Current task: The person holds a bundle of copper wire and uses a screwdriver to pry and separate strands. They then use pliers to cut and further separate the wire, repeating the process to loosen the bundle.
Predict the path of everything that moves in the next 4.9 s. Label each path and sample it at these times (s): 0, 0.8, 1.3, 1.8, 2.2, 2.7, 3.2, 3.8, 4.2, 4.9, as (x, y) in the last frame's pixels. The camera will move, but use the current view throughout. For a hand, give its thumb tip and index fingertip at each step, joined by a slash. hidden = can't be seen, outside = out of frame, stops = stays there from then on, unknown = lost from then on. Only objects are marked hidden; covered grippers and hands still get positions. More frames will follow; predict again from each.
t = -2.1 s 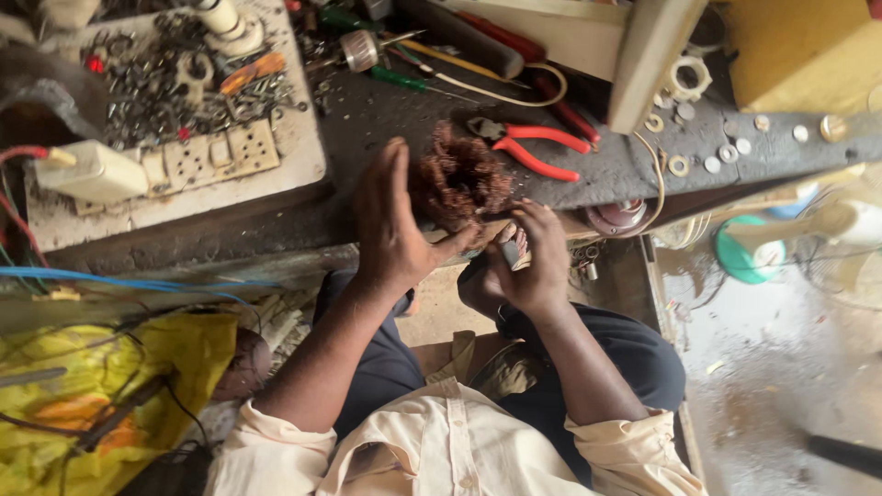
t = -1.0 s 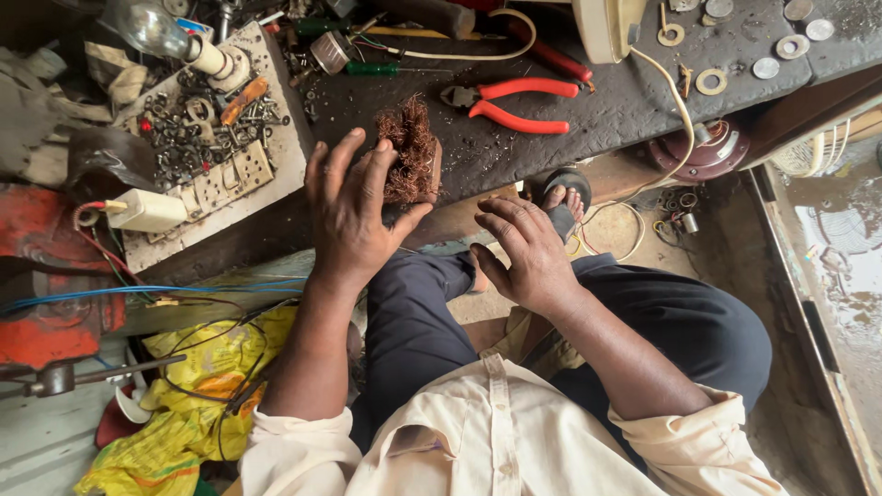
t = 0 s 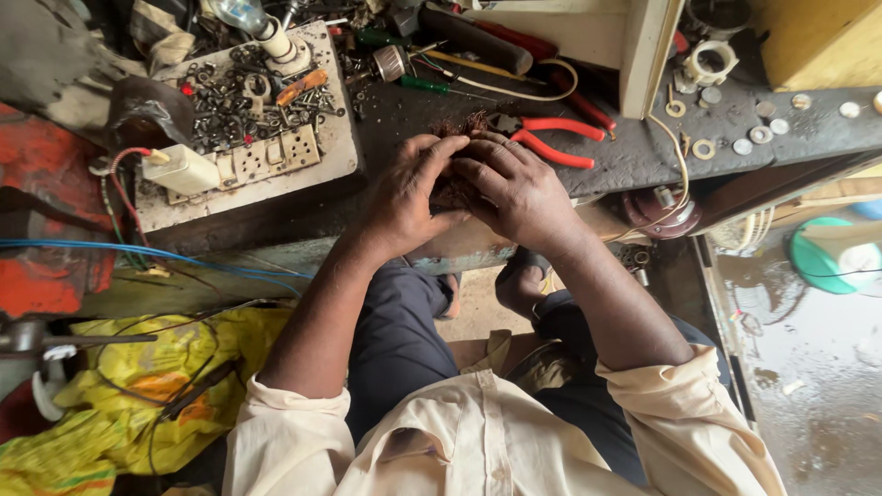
left hand: (462, 216)/(459, 137) (454, 211)/(449, 171) (463, 202)/(456, 169) (435, 169)/(434, 155) (465, 226)/(446, 149) (460, 190)/(451, 165) (455, 184)/(450, 158) (443, 178)/(435, 157) (441, 181)/(438, 160) (446, 188)/(438, 161)
right hand: (463, 201)/(454, 163) (466, 187)/(470, 152) (464, 192)/(472, 149) (463, 189)/(471, 150) (470, 185)/(474, 144) (463, 183)/(469, 142) (462, 183)/(473, 148) (468, 169)/(474, 144) (523, 167)/(536, 135) (534, 207)/(539, 190)

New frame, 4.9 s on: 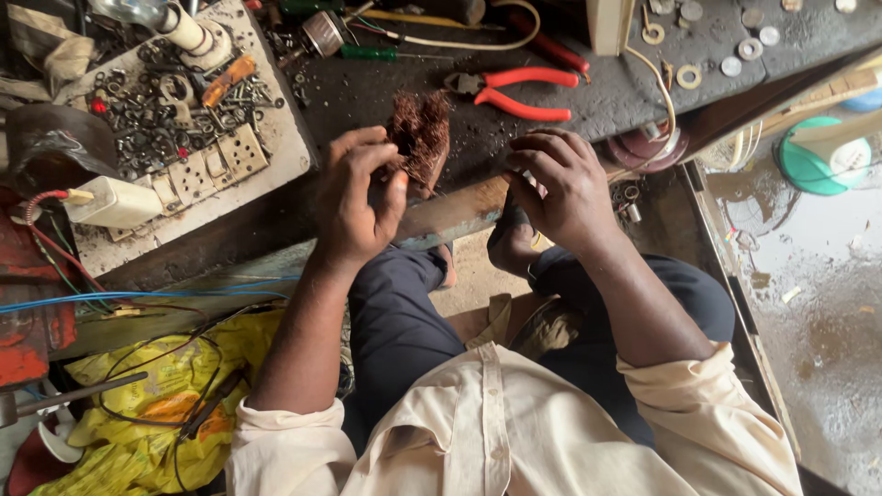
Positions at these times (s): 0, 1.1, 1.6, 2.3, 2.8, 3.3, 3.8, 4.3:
copper wire bundle on a metal core: (418, 142) (421, 134) (404, 156) (420, 164) (403, 154) (421, 167) (428, 156) (433, 161)
red-orange handled screwdriver: hidden outside (544, 100) (487, 295) (499, 280) (531, 264) (523, 262) (510, 236)
left hand: (405, 175)/(389, 147) (439, 205)/(379, 122) (438, 206)/(346, 114) (433, 203)/(363, 117) (421, 203)/(354, 115) (431, 223)/(407, 154) (427, 188)/(423, 138) (418, 167)/(426, 135)
right hand: (509, 177)/(511, 158) outside (577, 152)/(576, 105) (492, 336)/(497, 297) (513, 315)/(508, 274) (559, 298)/(550, 256) (550, 302)/(543, 263) (522, 286)/(525, 244)

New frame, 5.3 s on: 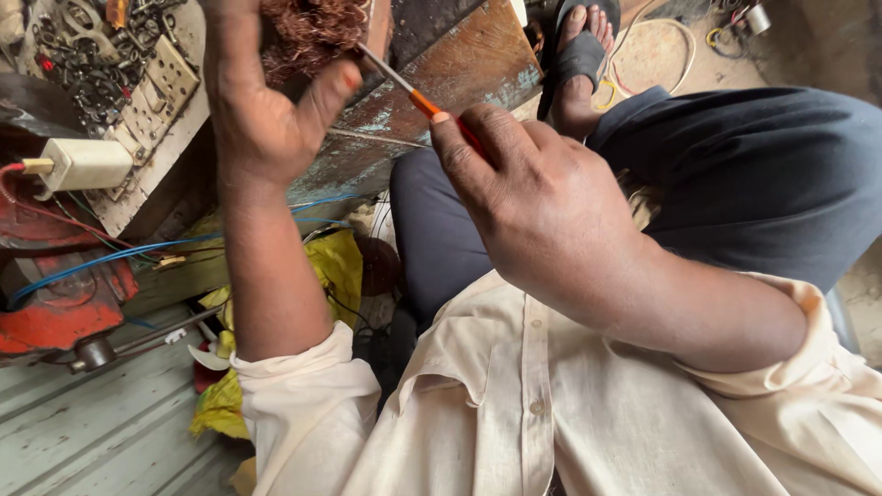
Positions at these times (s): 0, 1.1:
red-orange handled screwdriver: (425, 105) (403, 132)
left hand: (359, 78)/outside (379, 82)/(283, 10)
right hand: (481, 186)/(443, 113) (444, 169)/(424, 148)

